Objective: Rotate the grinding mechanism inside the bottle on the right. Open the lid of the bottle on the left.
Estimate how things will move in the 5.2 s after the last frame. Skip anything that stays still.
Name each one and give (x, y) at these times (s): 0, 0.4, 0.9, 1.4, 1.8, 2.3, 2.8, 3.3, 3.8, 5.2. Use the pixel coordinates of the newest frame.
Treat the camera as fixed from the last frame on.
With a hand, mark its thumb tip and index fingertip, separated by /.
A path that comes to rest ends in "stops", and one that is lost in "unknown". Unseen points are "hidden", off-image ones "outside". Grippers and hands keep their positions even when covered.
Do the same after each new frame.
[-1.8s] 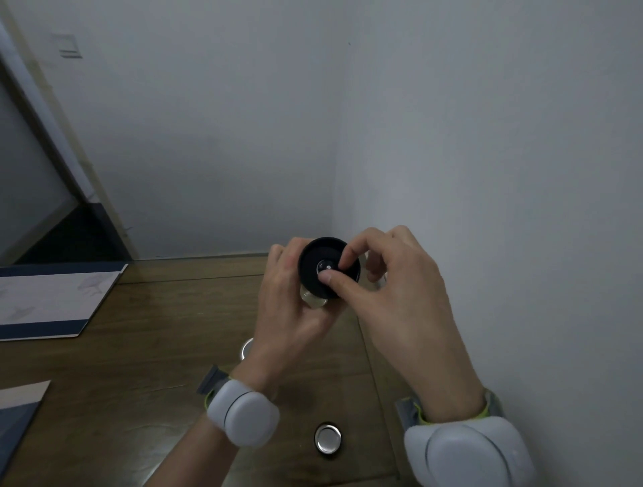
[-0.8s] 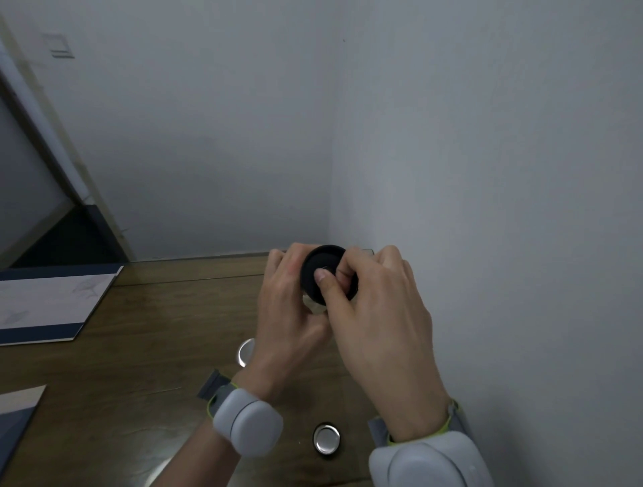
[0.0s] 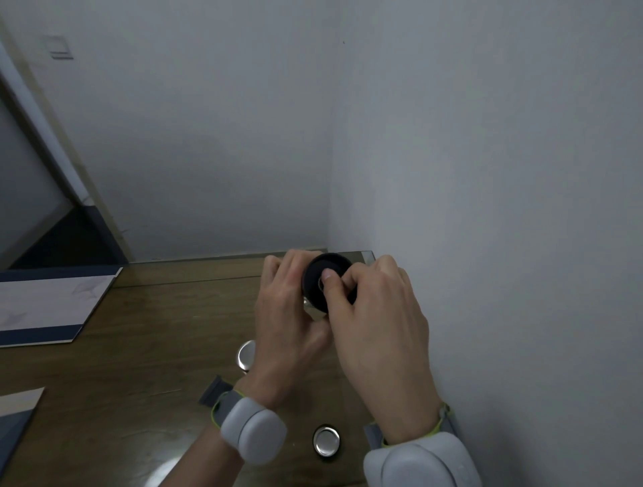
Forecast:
glass spice grinder with black top: (323, 287) (329, 295) (338, 301) (338, 304) (343, 308) (339, 297) (329, 298) (319, 320) (317, 360) (287, 358)
glass spice grinder with black top: hidden (263, 395) (263, 395) (263, 395) (263, 395) (263, 395) (263, 395) (263, 395) (267, 373) (248, 375)
round silver grinder lid: (247, 355) (247, 355) (247, 355) (247, 355) (247, 355) (247, 355) (247, 355) (247, 355) (263, 350) (246, 357)
left hand: (336, 281)/(331, 271) (340, 314)/(340, 279) (341, 323)/(351, 288) (343, 328)/(350, 289) (343, 332)/(349, 294) (351, 313)/(347, 281) (345, 313)/(337, 278) (331, 336)/(327, 306) (265, 357)/(257, 332) (269, 381)/(255, 358)
right hand: (328, 267)/(340, 293) (340, 296)/(337, 274) (348, 300)/(344, 286) (344, 309)/(344, 295) (347, 313)/(352, 299) (341, 301)/(348, 292) (324, 305)/(338, 280) (306, 336)/(321, 294) (305, 366)/(316, 338) (292, 374)/(309, 343)

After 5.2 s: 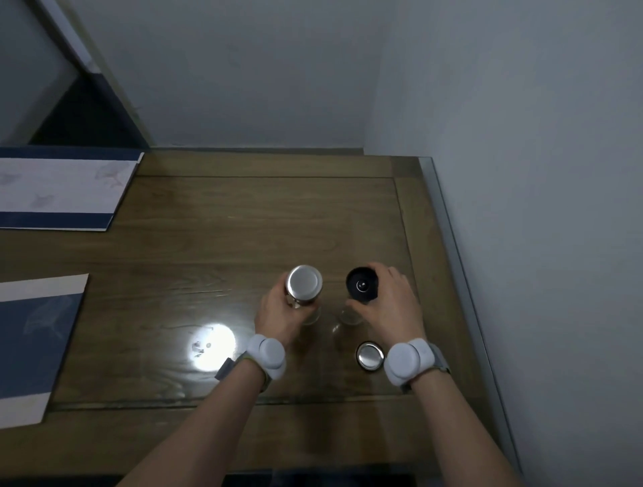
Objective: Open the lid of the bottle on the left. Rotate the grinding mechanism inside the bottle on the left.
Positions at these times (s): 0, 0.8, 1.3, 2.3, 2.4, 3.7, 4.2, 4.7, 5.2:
glass spice grinder with black top: (359, 293) (207, 448) stops
glass spice grinder with black top: (305, 301) (297, 314) (300, 312) (301, 311) (301, 312) (202, 273) (191, 273) (172, 294) (156, 310)
round silver grinder lid: (303, 282) (284, 299) (315, 334) (321, 365) (320, 365) (310, 384) stops
left hand: (320, 302)/(303, 275) (308, 314)/(304, 293) (314, 321)/(305, 291) (314, 321)/(304, 294) (314, 321)/(304, 294) (289, 262)/(286, 222) (286, 265)/(287, 221) (278, 290)/(282, 232) (280, 292)/(287, 235)
right hand: (347, 299)/(368, 267) (283, 307)/(310, 289) (309, 348)/(333, 317) (314, 373)/(334, 352) (313, 374)/(334, 355) (240, 247)/(275, 251) (230, 243)/(269, 245) (247, 271)/(257, 253) (225, 260)/(273, 267)

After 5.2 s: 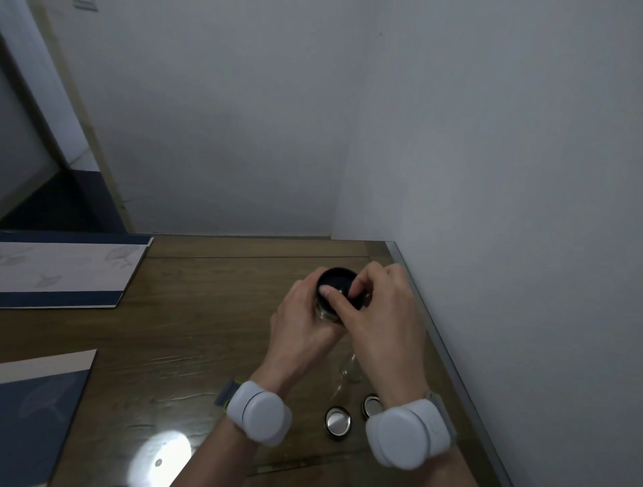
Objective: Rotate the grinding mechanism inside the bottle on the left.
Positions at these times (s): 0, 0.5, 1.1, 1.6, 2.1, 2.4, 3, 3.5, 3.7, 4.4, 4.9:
glass spice grinder with black top: (336, 295) (337, 303) (344, 299) (344, 308) (346, 309) (348, 306) (354, 304) (355, 302) (359, 309) (367, 315) (363, 299)
left hand: (351, 311)/(348, 278) (347, 326)/(348, 288) (359, 320)/(355, 280) (358, 328)/(353, 289) (363, 330)/(359, 295) (362, 327)/(358, 291) (366, 325)/(364, 290) (370, 323)/(369, 289) (374, 335)/(373, 299) (373, 340)/(383, 305) (373, 324)/(373, 294)
right hand: (322, 290)/(352, 293) (344, 307)/(347, 290) (332, 294)/(349, 283) (346, 316)/(348, 296) (351, 314)/(356, 300) (343, 307)/(354, 292) (355, 311)/(366, 296) (359, 310)/(368, 296) (359, 319)/(372, 299) (371, 325)/(377, 308) (353, 304)/(368, 285)

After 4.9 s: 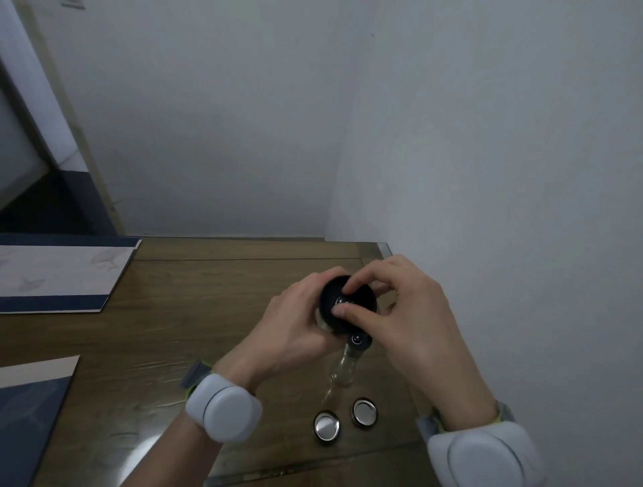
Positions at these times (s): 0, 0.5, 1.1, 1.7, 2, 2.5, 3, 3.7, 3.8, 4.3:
glass spice grinder with black top: (344, 305) (344, 285) (336, 311) (339, 304) (340, 277) (345, 255) (348, 257) (344, 266) (347, 270) (344, 273)
left hand: (354, 331)/(355, 299) (363, 294)/(353, 267) (334, 340)/(346, 308) (344, 334)/(351, 300) (354, 296)/(352, 261) (345, 286)/(352, 252) (342, 290)/(354, 255) (345, 282)/(349, 255) (346, 287)/(351, 260) (346, 288)/(351, 261)
right hand: (333, 310)/(349, 291) (335, 279)/(355, 283) (345, 315)/(340, 297) (343, 307)/(346, 291) (344, 281)/(351, 269) (353, 261)/(358, 251) (349, 261)/(360, 255) (342, 264)/(359, 271) (343, 268)/(359, 279) (343, 262)/(352, 282)

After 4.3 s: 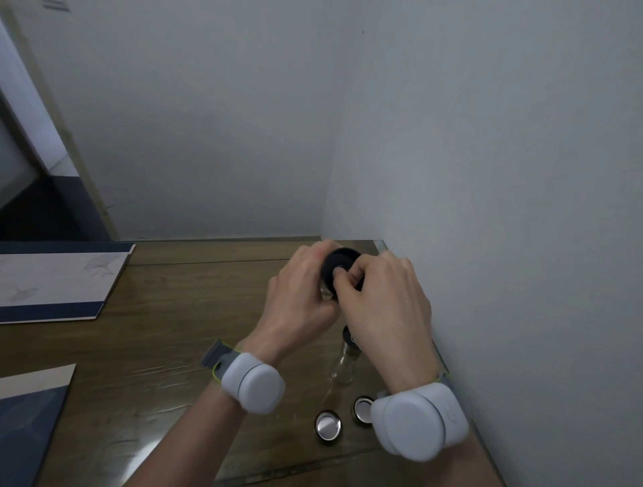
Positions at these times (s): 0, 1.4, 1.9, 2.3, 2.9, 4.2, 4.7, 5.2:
glass spice grinder with black top: (340, 273) (335, 283) (336, 291) (334, 295) (333, 299) (300, 356) (301, 362) (301, 362)
left hand: (342, 288)/(346, 261) (337, 304)/(344, 272) (340, 317)/(346, 283) (340, 315)/(346, 285) (345, 319)/(344, 288) (300, 373)/(298, 344) (308, 380)/(298, 353) (303, 380)/(298, 353)
right hand: (338, 263)/(348, 282) (331, 286)/(348, 284) (337, 291)/(352, 294) (337, 295)/(354, 300) (334, 306)/(354, 284) (293, 367)/(306, 340) (295, 374)/(308, 347) (296, 372)/(308, 346)

